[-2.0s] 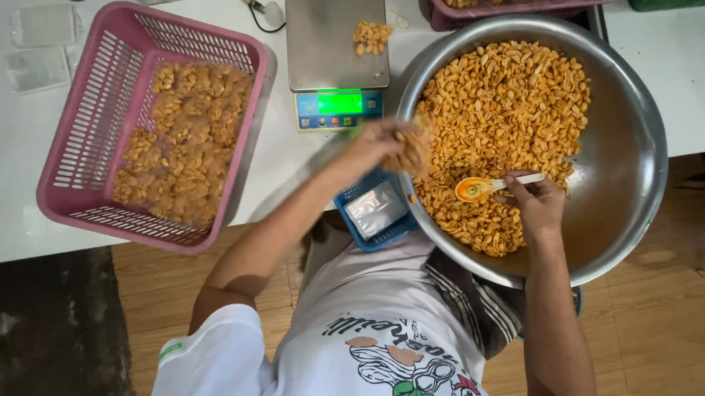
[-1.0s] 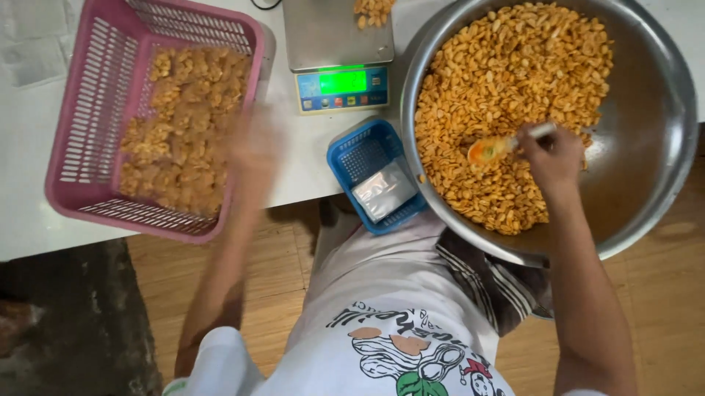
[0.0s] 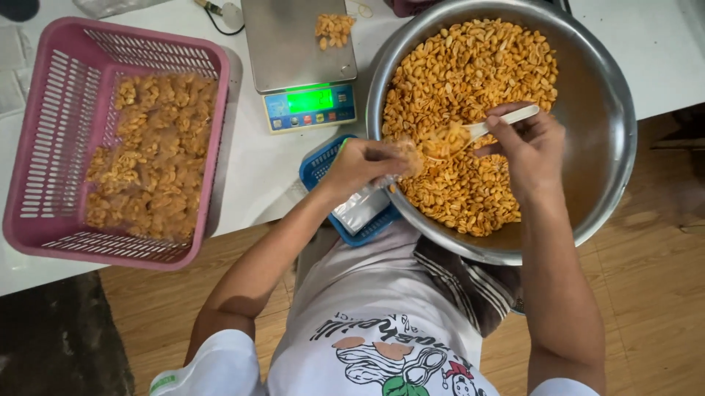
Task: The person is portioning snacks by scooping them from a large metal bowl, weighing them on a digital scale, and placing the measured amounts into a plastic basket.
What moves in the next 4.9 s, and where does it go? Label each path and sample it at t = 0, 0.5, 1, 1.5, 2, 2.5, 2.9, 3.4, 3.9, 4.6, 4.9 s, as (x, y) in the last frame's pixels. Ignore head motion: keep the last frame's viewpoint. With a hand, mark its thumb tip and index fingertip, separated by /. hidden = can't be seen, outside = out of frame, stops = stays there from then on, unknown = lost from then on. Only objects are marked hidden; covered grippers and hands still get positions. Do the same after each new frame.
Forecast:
white plastic spoon: (476, 130) (482, 130) (481, 162) (473, 172) (477, 170) (476, 170) (475, 172) (528, 169) (462, 183) (475, 146) (507, 135)
small clear snack bag: (334, 31) (334, 31) (334, 31) (337, 52) (434, 177) (443, 197) (144, 131) hidden hidden hidden hidden
small clear snack bag: (399, 162) (429, 159) (301, 32) (278, 26) stops
small clear snack bag: hidden hidden hidden hidden hidden hidden hidden hidden (345, 161) (438, 166) (445, 164)
left hand: (406, 169)/(401, 160) (432, 170)/(440, 141) (312, 19)/(310, 20) (324, 23)/(326, 21) (433, 166)/(436, 159) (432, 166)/(446, 176) (160, 173)/(168, 165) (319, 184)/(318, 167) (342, 163)/(350, 156) (437, 171)/(435, 151) (438, 175)/(448, 155)
right hand: (486, 122)/(489, 114) (499, 122)/(498, 122) (495, 156)/(493, 155) (485, 164)/(484, 162) (485, 162)/(489, 159) (484, 162)/(488, 158) (487, 164)/(489, 161) (535, 159)/(537, 163) (464, 179)/(464, 174) (483, 143)/(479, 142) (528, 130)/(525, 128)

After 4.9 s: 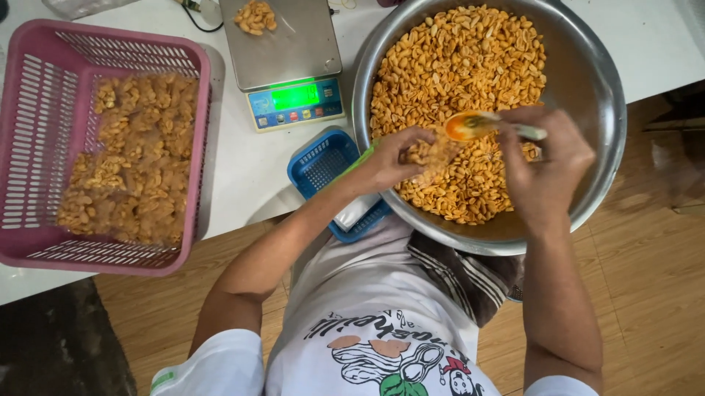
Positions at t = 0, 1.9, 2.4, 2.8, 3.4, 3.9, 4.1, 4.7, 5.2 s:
white plastic spoon: (489, 124) (475, 171) (487, 130) (429, 162) (468, 129) (471, 124) (485, 134) (423, 142) (473, 129)
small clear snack bag: (431, 155) (311, 44) (311, 44) (311, 44) (311, 44) (311, 44) (311, 44) (311, 44) (373, 121)
small clear snack bag: hidden hidden hidden (337, 164) (395, 165) (424, 157) (410, 155) (262, 36) (262, 36)
right hand: (510, 118)/(507, 116) (487, 162)/(488, 160) (495, 118)/(494, 123) (431, 158)/(430, 152) (477, 117)/(481, 112) (492, 120)/(485, 117) (499, 124)/(501, 122) (433, 135)/(431, 131) (484, 121)/(484, 118)

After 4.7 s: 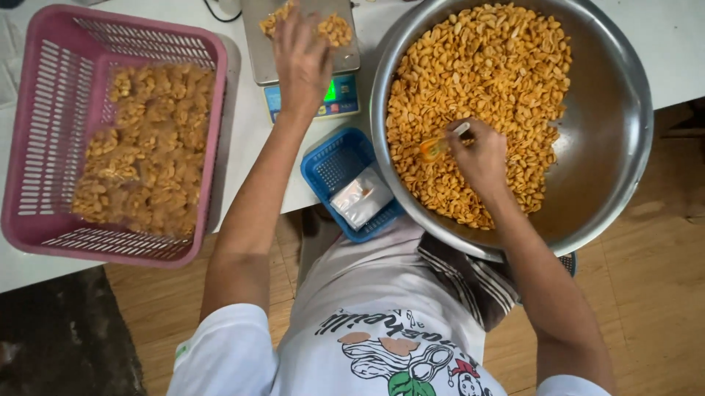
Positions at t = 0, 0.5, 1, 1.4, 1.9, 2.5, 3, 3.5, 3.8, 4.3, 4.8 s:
white plastic spoon: (443, 141) (497, 130) (507, 127) (503, 125) (525, 148) (481, 93) (449, 146) (485, 123) (481, 127) (525, 118) (536, 125)
small clear snack bag: (335, 32) (393, 118) (442, 165) (441, 165) (142, 83) hidden hidden hidden hidden hidden hidden
small clear snack bag: hidden hidden hidden hidden hidden hidden (345, 155) (418, 154) (438, 151) (445, 151) (431, 141)
left hand: (330, 44)/(327, 45) (404, 148)/(388, 94) (432, 188)/(446, 149) (435, 187)/(442, 148) (121, 39)/(123, 31) (370, 187)/(350, 170) (342, 148)/(355, 143) (423, 165)/(413, 157) (437, 169)/(440, 134) (441, 171)/(453, 139) (435, 128)/(437, 129)
right hand: (453, 134)/(451, 130) (508, 122)/(510, 119) (528, 114)/(526, 111) (524, 111)/(525, 111) (544, 135)/(548, 136) (485, 91)/(482, 91) (455, 140)/(454, 135) (495, 115)/(500, 105) (490, 127)/(485, 124) (542, 106)/(545, 105) (552, 113)/(561, 113)

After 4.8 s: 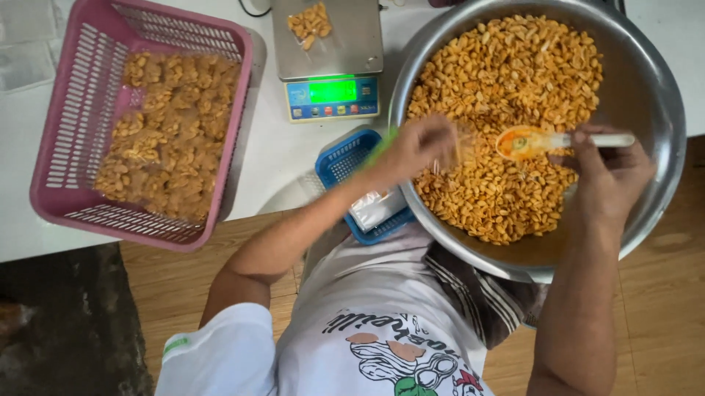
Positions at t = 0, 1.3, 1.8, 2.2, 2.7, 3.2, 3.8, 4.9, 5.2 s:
white plastic spoon: (555, 141) (520, 148) (453, 133) (465, 148) (477, 133) (521, 133) (486, 164) (523, 156) (520, 184)
small clear snack bag: (446, 148) (360, 34) (360, 34) (360, 34) (360, 34) (360, 34) (360, 34) (337, 107) (133, 74)
small clear snack bag: hidden hidden (373, 188) (377, 171) (436, 159) (440, 166) (300, 16) stops
left hand: (452, 136)/(454, 137) (190, 97)/(191, 88) (371, 179)/(364, 180) (380, 152)/(385, 148) (439, 167)/(434, 158) (441, 145)/(442, 148) (358, 45)/(355, 47) (329, 107)/(343, 113) (115, 75)/(120, 69)
right hand: (573, 131)/(582, 131) (534, 134)/(544, 141) (459, 131)/(450, 124) (479, 139)/(479, 135) (488, 132)/(485, 127) (536, 127)/(535, 123) (497, 157)/(497, 152) (550, 150)/(553, 148) (535, 175)/(536, 172)

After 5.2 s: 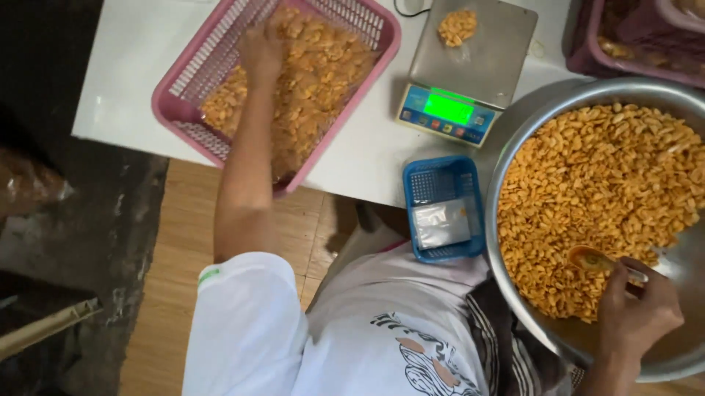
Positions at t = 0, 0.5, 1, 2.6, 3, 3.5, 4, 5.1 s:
white plastic spoon: (606, 266) (600, 240) (556, 237) (636, 241) (606, 242) (602, 256) (651, 204) (614, 218)
small clear snack bag: hidden hidden (449, 203) (562, 148) (509, 72) stops
left hand: (273, 22)/(276, 19) (383, 78)/(376, 60) (451, 190)/(447, 192) (571, 155)/(568, 160) (456, 71)/(487, 45) unknown
right hand: (627, 264)/(629, 261) (633, 233)/(638, 258) (556, 241)/(555, 233) (665, 245)/(662, 240) (629, 246)/(629, 239) (626, 254)/(624, 250) (663, 208)/(654, 204) (630, 223)/(631, 219)

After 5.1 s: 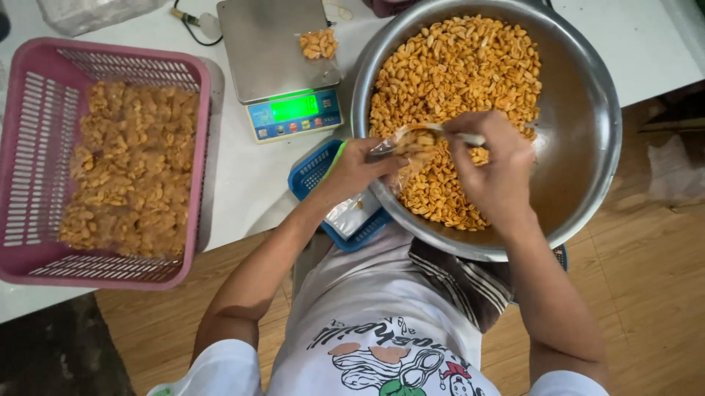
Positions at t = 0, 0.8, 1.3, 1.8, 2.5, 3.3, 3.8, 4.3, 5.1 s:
white plastic spoon: (441, 134) (474, 144) (473, 142) (497, 123) (495, 168) (445, 177) (459, 136) (485, 128) (481, 160)
small clear snack bag: (318, 47) (318, 47) (317, 49) (420, 155) (62, 233) (77, 232) stops
small clear snack bag: (405, 156) (290, 30) (245, 40) stops
small clear snack bag: hidden hidden hidden hidden hidden (328, 170) (394, 170) (419, 168) (309, 44)
left hand: (409, 168)/(398, 164) (292, 28)/(294, 28) (302, 35)/(306, 34) (422, 179)/(429, 143) (101, 231)/(64, 224) (333, 167)/(343, 160) (405, 176)/(395, 169) (422, 174)/(427, 151) (281, 73)/(288, 34)
right hand: (454, 131)/(451, 128) (487, 136)/(488, 133) (485, 133)/(486, 133) (518, 113)/(521, 112) (509, 157)/(512, 155) (446, 172)/(446, 167) (472, 130)/(473, 123) (499, 121)/(501, 119) (495, 151)/(498, 150)

